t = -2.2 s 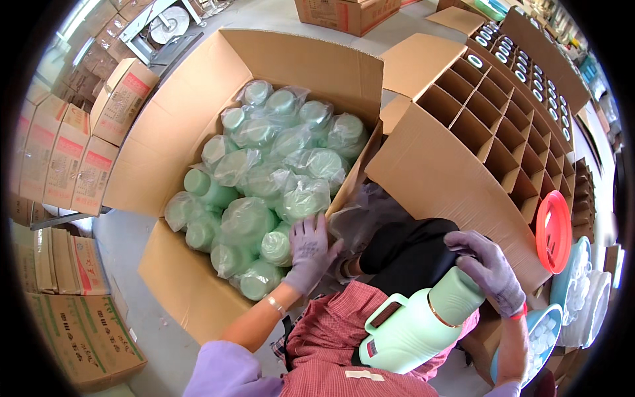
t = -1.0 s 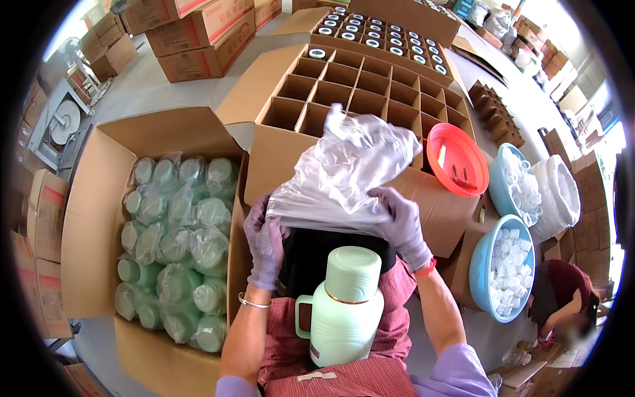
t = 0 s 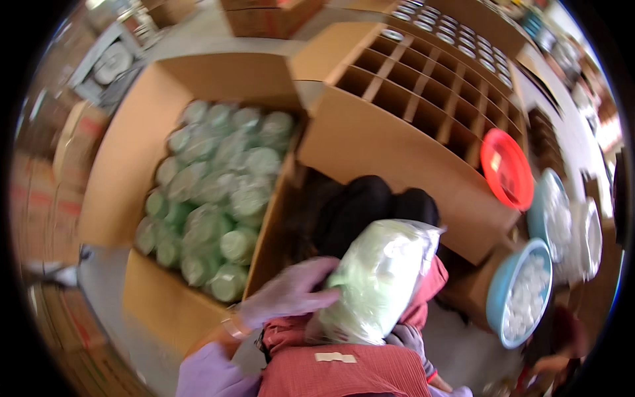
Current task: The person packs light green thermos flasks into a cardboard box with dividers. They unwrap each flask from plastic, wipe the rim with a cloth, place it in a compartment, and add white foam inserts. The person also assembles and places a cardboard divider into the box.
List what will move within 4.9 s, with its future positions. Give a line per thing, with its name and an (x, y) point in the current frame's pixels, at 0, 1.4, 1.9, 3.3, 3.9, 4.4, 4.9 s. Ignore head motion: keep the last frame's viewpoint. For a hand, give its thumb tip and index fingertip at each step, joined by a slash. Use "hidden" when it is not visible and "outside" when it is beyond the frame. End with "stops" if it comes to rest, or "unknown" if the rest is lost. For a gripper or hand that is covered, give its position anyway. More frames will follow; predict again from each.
light green thermos flask: (375, 286) (176, 218) stops
clear plastic bag: (382, 273) (172, 215) stops
light green thermos flask: (169, 209) (169, 209) (169, 209) (342, 305) (339, 306) (329, 268) (340, 157)
light green cup lid: (156, 203) (156, 203) (156, 203) (327, 262) (516, 170) stops
small knife with pale handle: (494, 162) (494, 162) (494, 162) (494, 162) (494, 162) (510, 135) (434, 233)
left hand: (332, 293)/(333, 271) (165, 226)/(157, 218) (150, 220)/(150, 222) (374, 217)/(384, 194) (346, 335)/(349, 255) (357, 302)/(374, 208) (387, 220)/(408, 172)
right hand: (386, 348)/(385, 339) (321, 240)/(315, 227) (313, 243)/(309, 232) (347, 299)/(360, 248) (509, 165)/(521, 165) (499, 142)/(501, 141) (438, 246)/(440, 222)

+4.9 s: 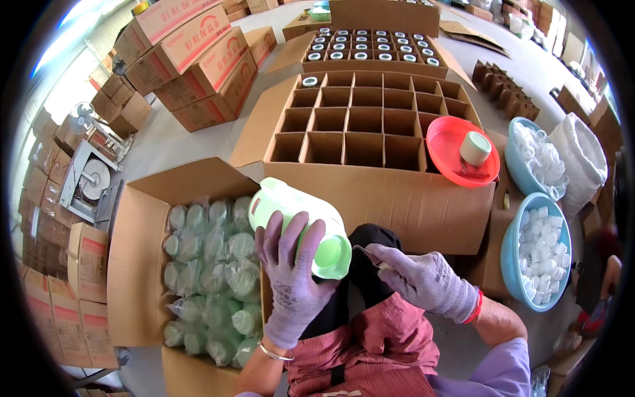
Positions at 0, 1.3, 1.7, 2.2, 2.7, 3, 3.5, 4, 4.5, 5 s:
light green thermos flask: (296, 220) (281, 235) (282, 237) (281, 230) (287, 224) (291, 214) (294, 207) (291, 214) (352, 293) (358, 331)
small knife with pale handle: (377, 262) (340, 309) (336, 321) (322, 296) (349, 249) (339, 257) (320, 271) (418, 171) (453, 146) (453, 146)
green base cap with black center: hidden hidden hidden hidden hidden hidden hidden hidden (357, 252) (355, 294)
left hand: (333, 266)/(320, 226) (337, 273)/(311, 261) (339, 268)/(312, 257) (329, 274)/(303, 256) (321, 254)/(279, 225) (326, 244)/(278, 209) (339, 246)/(303, 220) (313, 244)/(261, 211) (276, 301)/(300, 278) (297, 289)/(315, 272)
right hand: (384, 273)/(376, 252) (343, 307)/(342, 321) (333, 297)/(323, 313) (325, 294)/(327, 310) (379, 266)/(375, 273) (385, 249)/(380, 250) (337, 286)/(339, 278) (425, 175)/(430, 179) (364, 279)/(365, 259) (386, 300)/(384, 273)

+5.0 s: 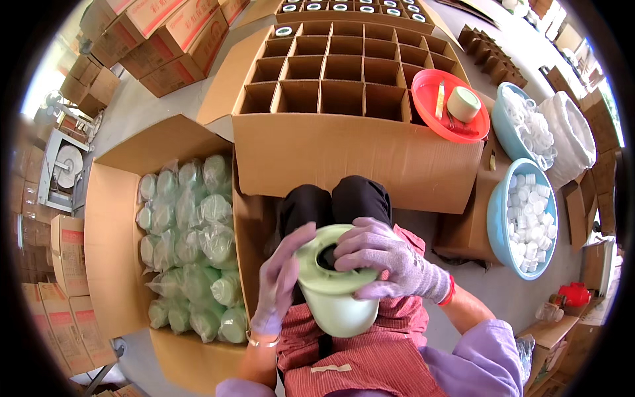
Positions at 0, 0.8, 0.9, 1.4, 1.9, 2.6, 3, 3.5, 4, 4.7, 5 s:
light green thermos flask: (340, 296) (348, 281) (348, 281) (348, 281) (348, 281) (348, 281) (348, 281) (318, 299) (277, 289) (267, 256) (331, 285)
green base cap with black center: (335, 258) (320, 155) (331, 163) (362, 76) (362, 76) (362, 76) (362, 76) (362, 76) (362, 76) (362, 76) (352, 77)
silver glass flask liner: (284, 32) (284, 32) (284, 32) (284, 32) (280, 40) (275, 54) (262, 78) (263, 263) (292, 281) (317, 274) (329, 270)
left hand: (270, 257)/(289, 236) (319, 196)/(319, 160) (328, 203)/(337, 174) (245, 105)/(232, 96) (243, 110)/(237, 98) (270, 75)/(230, 52) (222, 94)/(223, 83) (263, 292)/(250, 241) (274, 313)/(262, 290) (231, 274)/(237, 247) (322, 284)/(327, 255)
right hand: (371, 265)/(367, 235) (329, 166)/(321, 144) (339, 172)/(326, 147) (330, 56)/(341, 49) (277, 41)/(276, 34) (323, 48)/(312, 59) (351, 68)/(322, 68) (392, 302)/(383, 276) (311, 314)/(277, 246) (344, 297)/(341, 236) (364, 109)/(355, 87)

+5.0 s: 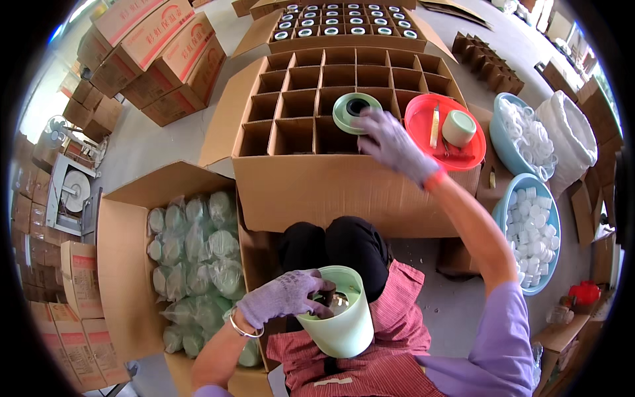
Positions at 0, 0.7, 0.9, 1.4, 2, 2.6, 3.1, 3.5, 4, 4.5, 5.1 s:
light green thermos flask: (336, 316) (333, 322) (333, 322) (339, 334) (370, 333) (372, 325) (390, 301) (387, 296) (313, 271) (303, 267) (306, 275)
green base cap with black center: (357, 111) (321, 219) (312, 269) (333, 305) (396, 318) (413, 306) (424, 274) (415, 261) (337, 254) (325, 250) (336, 259)
red-handled pliers: (453, 153) (453, 153) (453, 153) (453, 153) (453, 153) (453, 153) (453, 153) (453, 153) (457, 157) (461, 160) (365, 281)
left hand: (328, 316)/(334, 289) (334, 269)/(308, 208) (310, 311)/(309, 266) (337, 342)/(330, 300) (349, 310)/(351, 299) (342, 315)/(348, 296) (341, 281)/(344, 267) (329, 264)/(335, 254) (250, 258)/(254, 245) (261, 250)/(264, 240) (279, 254)/(275, 246)
right hand: (369, 146)/(359, 125) (322, 222)/(312, 206) (359, 229)/(352, 229) (322, 300)/(308, 286) (401, 351)/(425, 314) (421, 329)/(410, 284) (421, 272)/(424, 230) (424, 265)/(409, 223) (453, 154)/(454, 148) (441, 167)/(441, 162) (360, 272)/(356, 264)

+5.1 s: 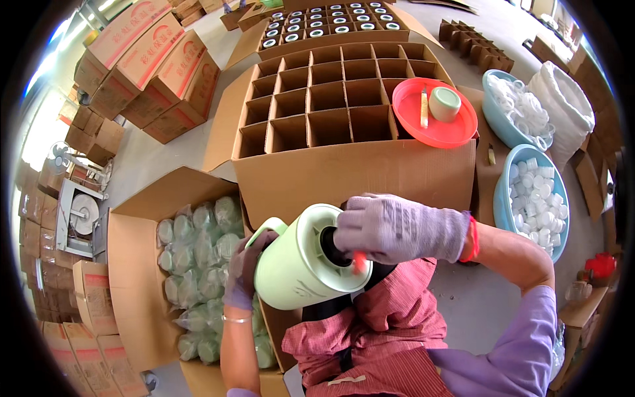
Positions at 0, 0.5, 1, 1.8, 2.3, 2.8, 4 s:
light green thermos flask: (303, 261) (331, 265) (343, 302) (307, 224) (295, 229) (296, 211) (310, 296)
light green cup lid: (444, 103) (444, 103) (444, 103) (444, 103) (444, 103) (444, 103) (327, 195)
green base cap with black center: (334, 247) (367, 241) (318, 271) hidden hidden hidden hidden
red-handled pliers: (357, 256) (393, 228) (449, 134) stops
white stopper: hidden hidden hidden (416, 215) (362, 223) (373, 205) hidden
left hand: (276, 246)/(273, 240) (273, 281)/(273, 264) (300, 318)/(299, 298) (290, 267)/(294, 255) (291, 277)/(294, 262) (292, 264)/(296, 240) (299, 288)/(292, 265)
right hand: (353, 251)/(349, 243) (372, 224)/(369, 231) (455, 128)/(454, 126) (429, 225)/(438, 189) (354, 245)/(379, 227) (348, 225)/(348, 177) (346, 185)/(318, 181)

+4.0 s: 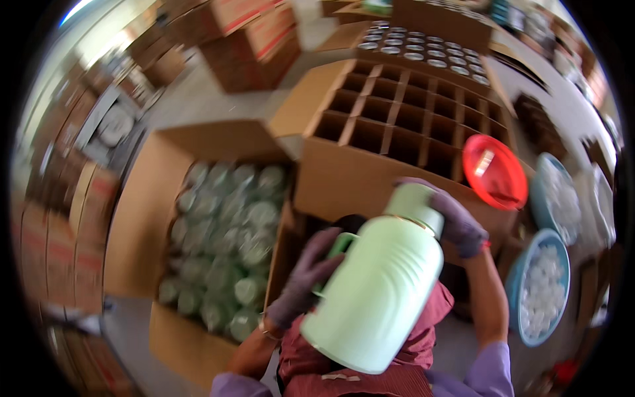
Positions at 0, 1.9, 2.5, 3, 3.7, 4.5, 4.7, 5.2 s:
light green thermos flask: (377, 288) (364, 314) (364, 314) (364, 314) (219, 300) (199, 274) (196, 273) hidden
light green cup lid: (415, 205) (373, 276) (373, 276) (373, 276) hidden hidden hidden hidden
small knife with pale handle: (484, 163) (484, 163) (484, 163) (484, 163) (484, 163) (484, 163) (473, 148) (226, 238)
red-handled pliers: (502, 194) (502, 194) (502, 194) (502, 194) (502, 194) (490, 176) (486, 171) (255, 228)
clear plastic bag: hidden (334, 193) (345, 205) (367, 295) (221, 303) (187, 267) (183, 266) hidden
red plastic basin: (494, 172) (494, 172) (494, 172) (494, 172) (494, 172) (496, 170) (473, 153) (240, 232)
left hand: (337, 280)/(345, 256) (322, 220)/(323, 209) (322, 265)/(329, 251) (306, 355)/(314, 350) (237, 332)/(241, 320) (185, 282)/(186, 279) (182, 282)/(177, 276) (292, 278)/(292, 265)
right hand: (429, 203)/(397, 191) (391, 198)/(391, 179) (420, 201)/(421, 184) (400, 342)/(406, 328) (294, 314)/(279, 305) (482, 197)/(489, 174) (467, 197)/(468, 186) (263, 256)/(263, 255)

